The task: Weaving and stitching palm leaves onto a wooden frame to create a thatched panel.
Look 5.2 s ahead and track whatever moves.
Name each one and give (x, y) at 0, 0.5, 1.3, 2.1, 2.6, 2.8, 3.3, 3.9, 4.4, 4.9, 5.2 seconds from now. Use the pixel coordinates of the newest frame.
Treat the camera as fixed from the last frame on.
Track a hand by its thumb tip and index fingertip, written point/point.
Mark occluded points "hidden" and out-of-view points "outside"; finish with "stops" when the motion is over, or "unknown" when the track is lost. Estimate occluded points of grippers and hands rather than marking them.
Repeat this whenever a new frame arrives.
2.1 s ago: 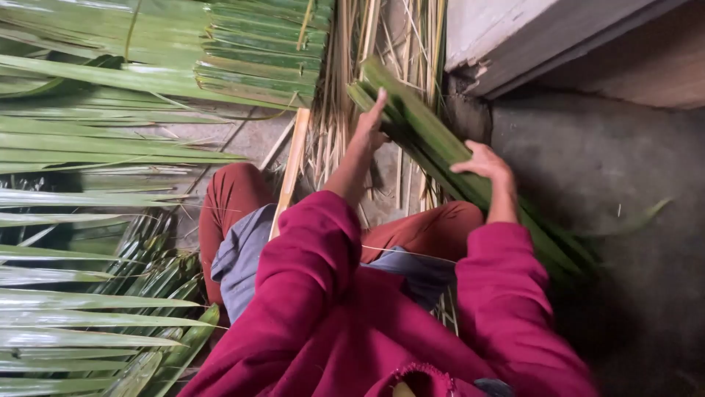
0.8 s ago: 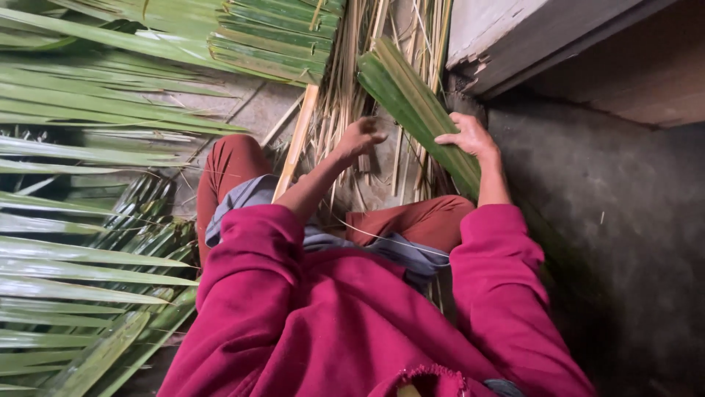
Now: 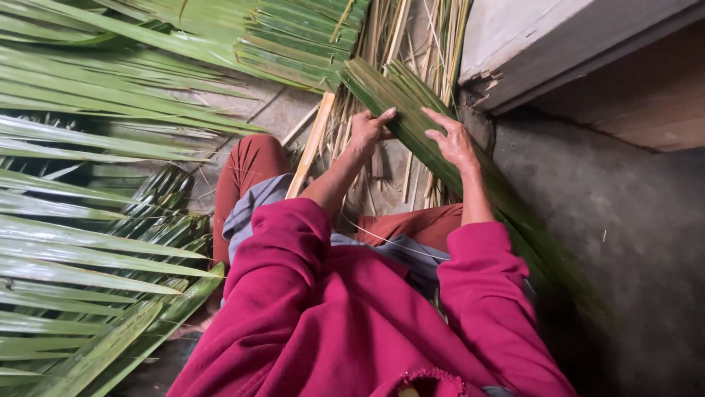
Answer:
long green palm leaf: (452, 160) (466, 157) (406, 124) (413, 121) (398, 125) (396, 126) (396, 125) (395, 118) (395, 124) stops
flat wooden stick: (312, 143) (312, 143) (305, 180) (314, 186) stops
left hand: (394, 109)/(390, 112) (377, 117)/(372, 124) (301, 97)/(298, 106) (294, 83)/(291, 89) (298, 78)/(293, 83) (297, 79)/(295, 84) (296, 78)/(294, 82) (293, 83)/(289, 86) (292, 82)/(290, 87) (314, 92)/(312, 99) (323, 101)/(325, 111)
right hand: (424, 134)/(421, 110) (421, 139)/(411, 121) (313, 169)/(312, 160) (363, 98)/(366, 88) (351, 102)/(367, 104) (348, 100)/(367, 104) (344, 98)/(366, 102) (347, 96)/(363, 101) (344, 98)/(362, 105) (339, 93)/(357, 99) (335, 95)/(356, 101)

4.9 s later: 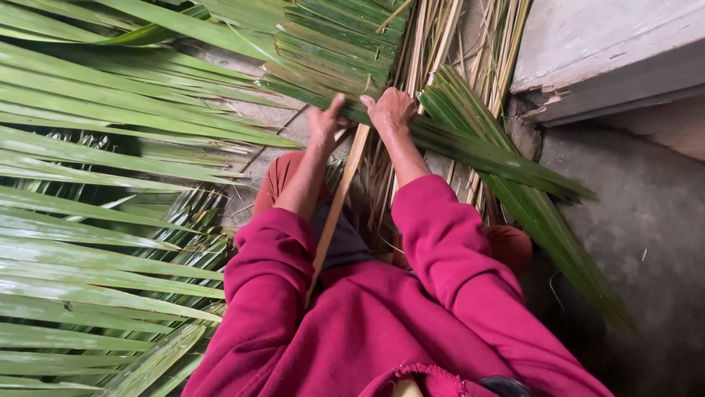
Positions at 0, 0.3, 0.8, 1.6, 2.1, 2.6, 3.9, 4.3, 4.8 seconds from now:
long green palm leaf: (421, 132) (422, 133) (424, 133) (418, 139) (333, 80) (317, 87) (303, 89) stops
flat wooden stick: (339, 201) (339, 201) (339, 201) (339, 201) (339, 201) (339, 201) (351, 177) (348, 185) (349, 188)
left hand: (342, 98)/(338, 104) (350, 106)/(350, 117) (350, 104)/(350, 114) (361, 95)/(353, 105) (351, 87)/(381, 109) (312, 71)/(296, 81) (300, 75)/(293, 90) (298, 72)/(291, 84) (299, 70)/(293, 82)
right hand: (366, 99)/(384, 106) (363, 102)/(384, 108) (363, 100)/(381, 108) (374, 92)/(384, 97) (369, 80)/(379, 85) (363, 96)/(379, 97) (385, 118)/(355, 122) (386, 112)/(359, 124) (375, 82)/(384, 78)

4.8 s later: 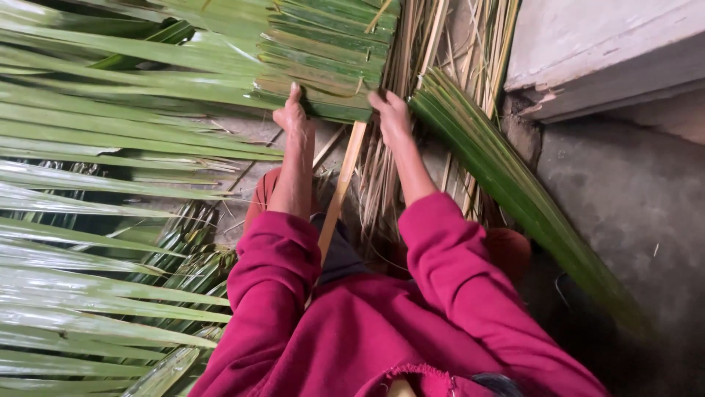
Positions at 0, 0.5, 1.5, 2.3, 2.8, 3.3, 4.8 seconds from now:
thin stitching strip: (379, 15) (379, 15) (379, 15) (401, 53) (392, 62) (387, 71) (364, 87)
left hand: (294, 82)/(290, 94) (296, 70)/(295, 86) (348, 93)/(348, 107) (348, 97)/(350, 109) (347, 96)/(350, 109) (346, 100)/(347, 110) (348, 95)/(340, 108)
right hand: (369, 90)/(378, 85) (368, 85)/(364, 84) (380, 49)/(391, 20) (384, 71)/(380, 71) (376, 77)/(372, 77) (372, 83)/(369, 79) (360, 87)/(360, 87)

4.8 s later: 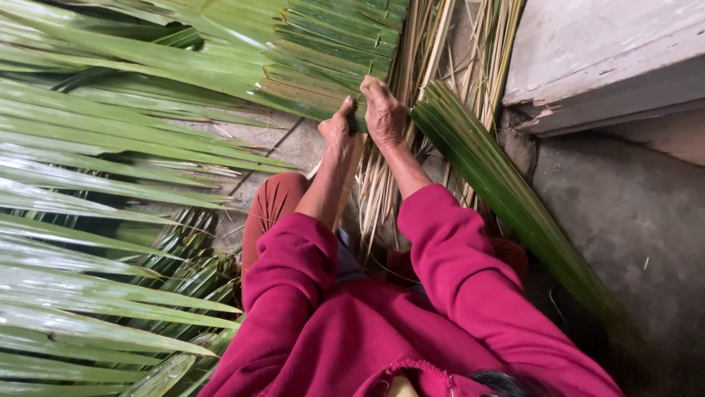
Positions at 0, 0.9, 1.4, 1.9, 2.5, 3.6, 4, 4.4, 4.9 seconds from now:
thin stitching strip: (367, 88) (298, 143) (295, 143) (267, 133) (278, 142) (272, 157) (283, 159) (285, 151) (286, 144)
left hand: (350, 97)/(342, 110) (351, 88)/(342, 103) (354, 83)/(346, 97) (355, 80)/(345, 90) (357, 76)/(349, 89) (350, 85)/(342, 101) (348, 93)/(340, 107) (343, 92)/(341, 106) (340, 116)/(351, 88)
right hand: (363, 88)/(362, 88) (377, 100)/(376, 89) (372, 117)/(369, 108) (377, 104)/(380, 98) (397, 109)/(393, 108) (378, 114)/(372, 109) (354, 101)/(358, 100) (356, 109)/(357, 106) (352, 116)/(357, 115)

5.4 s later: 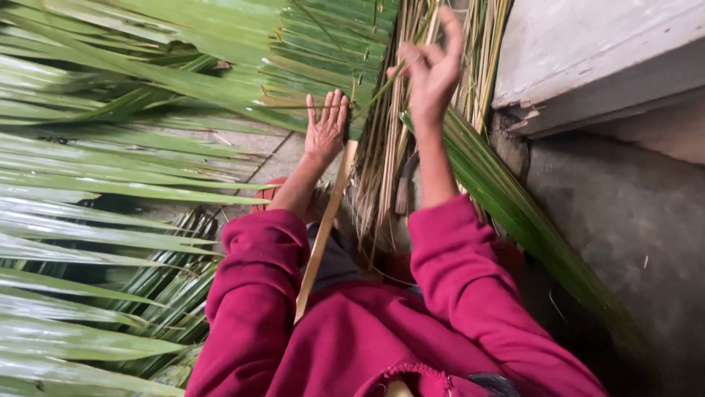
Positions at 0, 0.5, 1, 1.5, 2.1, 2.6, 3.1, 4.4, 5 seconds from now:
thin stitching strip: (383, 88) (368, 39) (352, 79) (286, 129) (350, 94) (350, 83) (351, 70) (357, 63) (357, 65)
right hand: (403, 42)/(446, 9) (361, 59)/(355, 60) (352, 67)/(348, 72) (381, 31)/(391, 14) (344, 120)/(345, 118) (336, 125)/(341, 123) (340, 126)/(342, 126) (331, 140)/(335, 131) (339, 132)/(340, 128)

